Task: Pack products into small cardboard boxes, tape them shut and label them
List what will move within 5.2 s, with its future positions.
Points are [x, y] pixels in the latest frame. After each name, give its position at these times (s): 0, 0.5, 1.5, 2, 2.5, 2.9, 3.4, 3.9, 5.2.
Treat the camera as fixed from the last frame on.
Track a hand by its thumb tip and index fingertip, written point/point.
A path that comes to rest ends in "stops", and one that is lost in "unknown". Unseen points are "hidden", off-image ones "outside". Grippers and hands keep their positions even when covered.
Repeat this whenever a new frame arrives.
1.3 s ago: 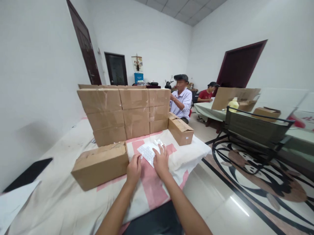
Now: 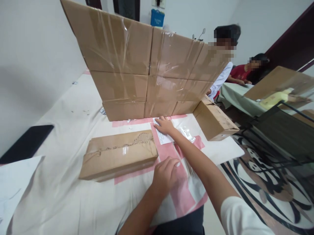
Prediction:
small white sticker: [178, 164] [179, 166] [175, 165] [181, 173] [185, 183] [182, 178] [181, 177] [178, 162] [151, 165]
small taped cardboard box: [120, 155] [120, 155] [120, 155] [120, 155] [120, 155] [120, 155] [120, 155] [127, 156] [120, 150]
left hand: [175, 164]/[180, 164] [175, 166]/[181, 166] [173, 165]/[172, 159] [183, 178]/[178, 168] [189, 187]/[180, 173] [184, 182]/[176, 170] [185, 183]/[179, 180] [117, 146]/[115, 145] [113, 133]/[113, 130]
right hand: [154, 125]/[155, 120] [155, 124]/[156, 119] [178, 167]/[171, 162] [183, 175]/[182, 177] [186, 184]/[182, 186] [185, 182]/[182, 177] [182, 178]/[180, 174] [178, 162]/[175, 163] [150, 166]/[152, 163]

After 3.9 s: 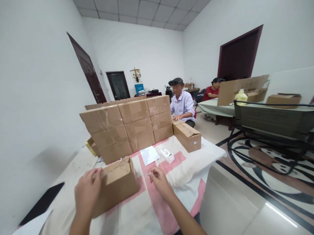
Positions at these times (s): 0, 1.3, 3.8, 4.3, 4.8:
small white sticker: [149, 174] [132, 186] [133, 183] stops
right hand: [148, 173]/[149, 176] [131, 187]/[133, 184] [132, 184]/[133, 183] [135, 183]/[134, 183] [135, 183]/[133, 181]

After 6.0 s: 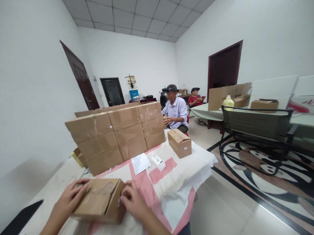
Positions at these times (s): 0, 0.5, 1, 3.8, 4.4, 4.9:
small white sticker: [120, 200] [152, 200] hidden hidden hidden [183, 149]
small taped cardboard box: [100, 200] [129, 183] [190, 167] [179, 140] stops
small cardboard box with loose flaps: hidden hidden hidden [83, 149] [37, 162] [96, 206]
yellow product box: hidden hidden hidden hidden outside [63, 167]
left hand: [87, 186]/[90, 186] [109, 166]/[108, 163] [145, 162]/[142, 157] unknown
right hand: [123, 200]/[122, 198] [152, 197]/[154, 198] [214, 185]/[213, 188] [72, 156]/[70, 154] [43, 176]/[32, 181] [126, 209]/[111, 197]

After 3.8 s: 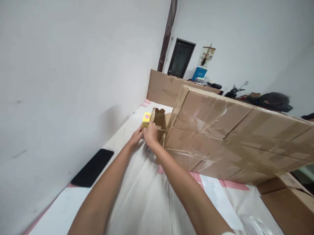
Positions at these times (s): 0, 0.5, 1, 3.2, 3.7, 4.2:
small cardboard box with loose flaps: [158, 127] [159, 173] hidden hidden outside outside
right hand: [147, 129]/[145, 124] [163, 226]/[150, 231] unknown

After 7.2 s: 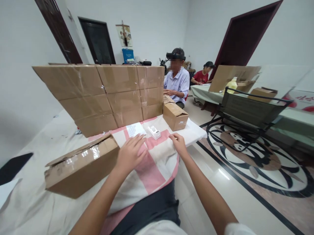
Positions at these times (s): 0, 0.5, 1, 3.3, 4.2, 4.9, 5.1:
left hand: [145, 148]/[146, 138] [160, 138]/[154, 124] [160, 137]/[152, 124] [157, 136]/[152, 124] stops
right hand: [171, 136]/[170, 139] [156, 126]/[156, 131] [154, 128]/[156, 130] unknown

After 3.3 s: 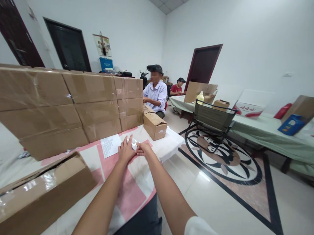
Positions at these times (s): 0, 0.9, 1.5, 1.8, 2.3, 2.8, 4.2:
left hand: [137, 147]/[131, 135] [138, 148]/[131, 135] [137, 147]/[132, 135] [137, 147]/[132, 135] [137, 147]/[132, 136] [134, 145]/[134, 135] [44, 162]/[39, 174]

